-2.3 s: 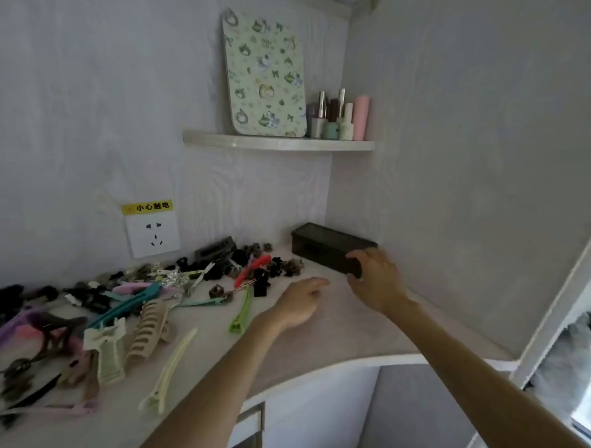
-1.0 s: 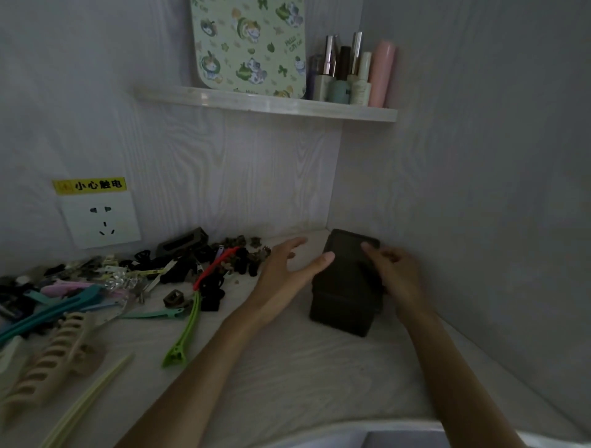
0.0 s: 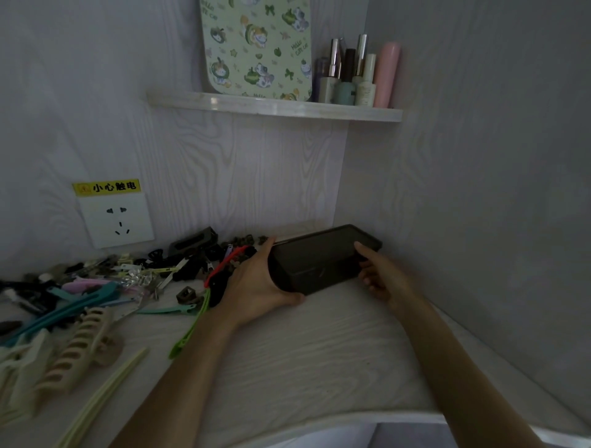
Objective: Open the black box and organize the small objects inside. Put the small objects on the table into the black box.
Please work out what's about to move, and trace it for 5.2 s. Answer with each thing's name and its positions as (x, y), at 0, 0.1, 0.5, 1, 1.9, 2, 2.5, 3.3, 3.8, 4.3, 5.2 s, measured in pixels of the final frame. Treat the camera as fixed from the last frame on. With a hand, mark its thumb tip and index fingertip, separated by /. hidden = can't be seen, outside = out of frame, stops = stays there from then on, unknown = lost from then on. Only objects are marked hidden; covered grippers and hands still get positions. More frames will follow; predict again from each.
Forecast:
black translucent box: (323, 260) (326, 258) (321, 259) (329, 251) (335, 273) (331, 281) (321, 273) (293, 265) stops
left hand: (310, 300)/(281, 231) (311, 299)/(276, 229) (318, 284)/(291, 220) (307, 255)/(303, 245) (315, 207)/(309, 188) (312, 217)/(291, 177) (274, 251)/(271, 254) (214, 254)/(220, 253) (197, 240)/(201, 236) (193, 240)/(199, 236) (231, 279)/(245, 255)
right hand: (353, 242)/(356, 263) (355, 238)/(358, 257) (351, 241)/(352, 265) (338, 265)/(355, 239) (347, 292)/(391, 203) (343, 312)/(365, 212) (327, 306)/(347, 249) (268, 233)/(268, 231) (238, 259)/(245, 258) (222, 268)/(206, 247) (249, 265)/(239, 260)

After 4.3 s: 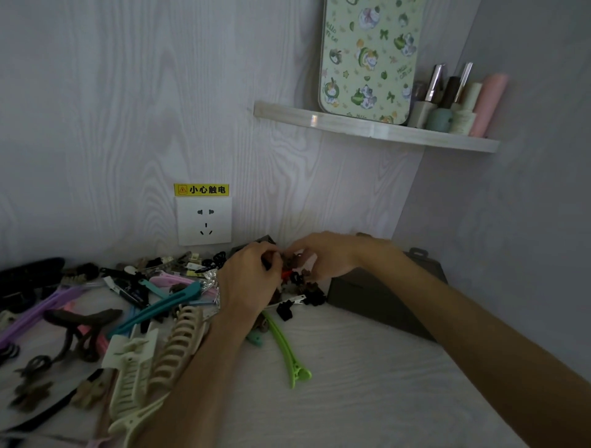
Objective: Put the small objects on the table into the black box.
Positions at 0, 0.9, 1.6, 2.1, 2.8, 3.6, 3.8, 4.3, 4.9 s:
small black claw clip: hidden (319, 293) (319, 293) (319, 293) (331, 284) (372, 250) hidden hidden hidden
small dark claw clip: hidden (303, 275) (338, 221) hidden hidden hidden hidden hidden hidden
small black claw clip: hidden (333, 299) (383, 248) hidden hidden hidden hidden hidden hidden
left hand: (275, 250)/(279, 246) (302, 291)/(312, 268) (352, 219)/(347, 217) (301, 271)/(303, 259) (299, 277)/(300, 265) (309, 249)/(317, 227) (278, 261)/(278, 246) (286, 262)/(276, 257) (299, 265)/(293, 255)
right hand: (304, 282)/(284, 257) (324, 280)/(310, 273) (367, 246)/(369, 232) (367, 270)/(351, 268) (310, 293)/(314, 283) (361, 244)/(354, 238) (315, 278)/(316, 256) (288, 274)/(297, 269) (370, 219)/(369, 218)

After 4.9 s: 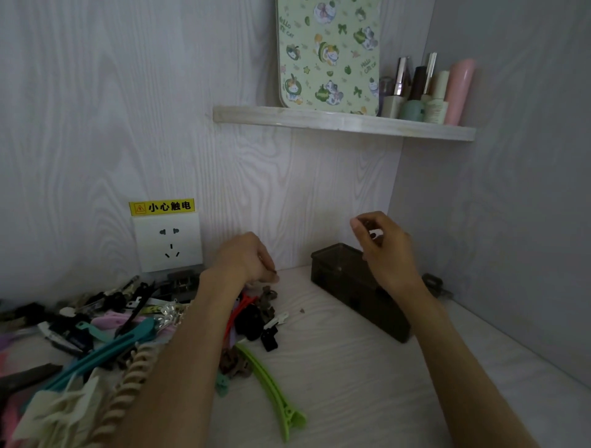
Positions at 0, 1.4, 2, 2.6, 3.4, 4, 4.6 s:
small brown claw clip: hidden hidden (263, 315) (261, 313) (330, 304) (347, 247) hidden
left hand: (281, 281)/(274, 270) (249, 314)/(259, 303) (321, 256)/(326, 214) (258, 320)/(265, 307) (283, 261)/(298, 239) (265, 273)/(266, 264) (281, 250)/(266, 232)
right hand: (352, 222)/(351, 221) (269, 312)/(265, 296) (370, 246)/(364, 235) (263, 336)/(253, 325) (334, 260)/(324, 255) (324, 244)/(325, 248) (304, 269)/(298, 268)

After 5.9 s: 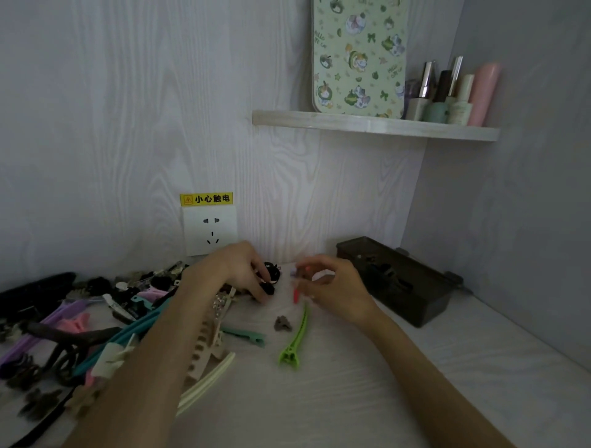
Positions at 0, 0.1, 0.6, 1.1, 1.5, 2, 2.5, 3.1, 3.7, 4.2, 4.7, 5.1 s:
silver butterfly hair clip: (219, 305) (219, 305) (219, 305) (219, 305) (219, 305) (219, 305) (219, 305) (219, 305) (219, 305) (219, 305) (228, 294) (262, 275)
dark rectangular claw clip: (226, 265) (226, 265) (226, 265) (226, 265) (226, 265) (226, 265) (226, 265) (241, 265) (254, 265) (244, 267) stops
small brown flower clip: (306, 273) (339, 253) hidden hidden hidden hidden hidden hidden hidden hidden hidden hidden
small taupe claw clip: (283, 323) (283, 323) (283, 323) (283, 323) (245, 292) (236, 256) hidden hidden hidden hidden hidden hidden
round black claw clip: (272, 272) (272, 272) (272, 272) (272, 272) (272, 272) (314, 233) hidden hidden hidden hidden hidden hidden
small gray claw clip: hidden hidden hidden hidden hidden hidden (247, 264) (251, 264) (319, 241) hidden hidden hidden
left hand: (269, 301)/(269, 280) (283, 275)/(277, 261) (378, 239)/(370, 216) (286, 315)/(285, 307) (272, 293)/(261, 291) (259, 256)/(255, 244) (345, 243)/(345, 222) (204, 277)/(217, 270) (242, 272)/(259, 257) (210, 266)/(221, 252) (122, 315)/(150, 295) (92, 320)/(133, 292)
right hand: (293, 284)/(295, 269) (327, 260)/(332, 246) (402, 240)/(395, 222) (293, 281)/(282, 259) (285, 252)/(282, 246) (304, 235)/(309, 219) (375, 232)/(364, 221) (257, 274)/(249, 266) (322, 239)/(321, 239) (287, 269)/(278, 265) (207, 306)/(209, 285) (263, 261)/(258, 246)

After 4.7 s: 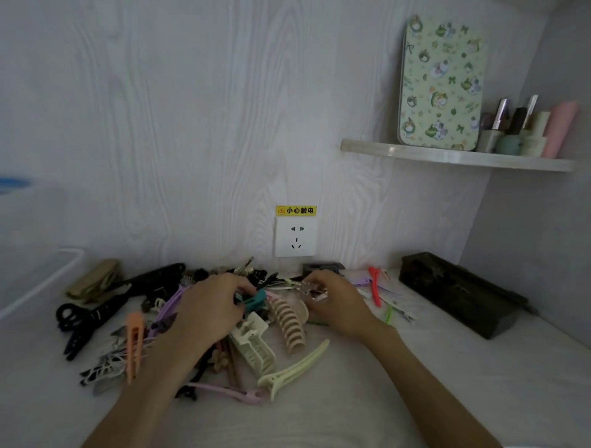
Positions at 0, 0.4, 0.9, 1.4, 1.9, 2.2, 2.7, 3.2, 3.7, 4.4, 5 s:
large beige claw clip: (288, 322) (288, 322) (327, 291) (323, 303) stops
silver butterfly hair clip: (312, 292) (340, 278) stops
black openwork claw clip: hidden hidden hidden (256, 280) (265, 277) (276, 252) (460, 254) hidden hidden hidden hidden
tiny dark hair clip: hidden hidden hidden hidden (227, 283) (227, 276) (403, 243) hidden hidden hidden hidden
left hand: (242, 299)/(260, 286) (220, 301)/(245, 282) (222, 298)/(246, 292) (255, 306)/(257, 301) (244, 281)/(238, 278) (238, 271)/(232, 267) (406, 247)/(407, 241) (434, 278)/(437, 255) (204, 264)/(210, 258) (214, 261)/(228, 249) (216, 278)/(220, 268)
right hand: (300, 299)/(300, 283) (346, 266)/(340, 253) (325, 285)/(311, 270) (261, 279)/(239, 269) (263, 277)/(259, 270) (280, 251)/(273, 242) (461, 262)/(459, 249) (481, 280)/(477, 261) (319, 269)/(306, 265) (263, 267)/(241, 276) (258, 276)/(255, 262)

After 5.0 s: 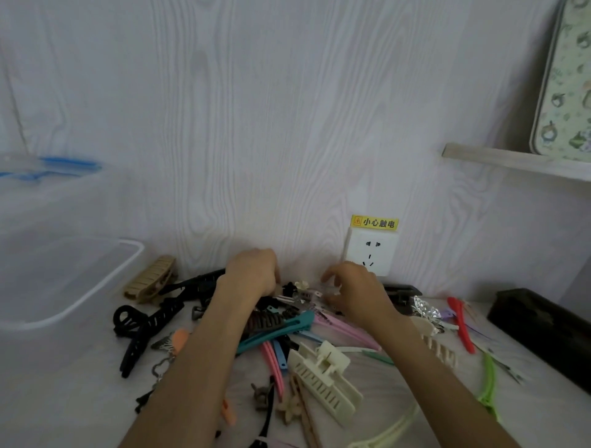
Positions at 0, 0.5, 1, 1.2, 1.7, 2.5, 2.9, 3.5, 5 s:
small black flower clip: hidden (291, 286) (295, 274) (331, 237) (565, 302) hidden hidden hidden hidden
small cream flower clip: (302, 287) (306, 291) (334, 275) (397, 281) outside hidden hidden hidden hidden
small metallic hair clip: hidden hidden hidden hidden hidden hidden hidden (287, 296) (444, 280)
small gray-brown claw clip: hidden hidden hidden hidden hidden hidden (307, 299) (313, 288) (528, 300)
left hand: (275, 290)/(278, 278) (291, 292)/(288, 283) (297, 284)/(293, 265) (336, 247)/(327, 232) (578, 316)/(559, 300) (466, 303)/(470, 285) (264, 279)/(275, 269) (294, 299)/(292, 290) (461, 291)/(453, 272)
right hand: (323, 294)/(319, 277) (306, 290)/(298, 284) (334, 272)/(334, 260) (404, 280)/(403, 264) outside (590, 316)/(581, 313) (337, 278)/(325, 273) (307, 296)/(313, 289) (511, 308)/(507, 291)

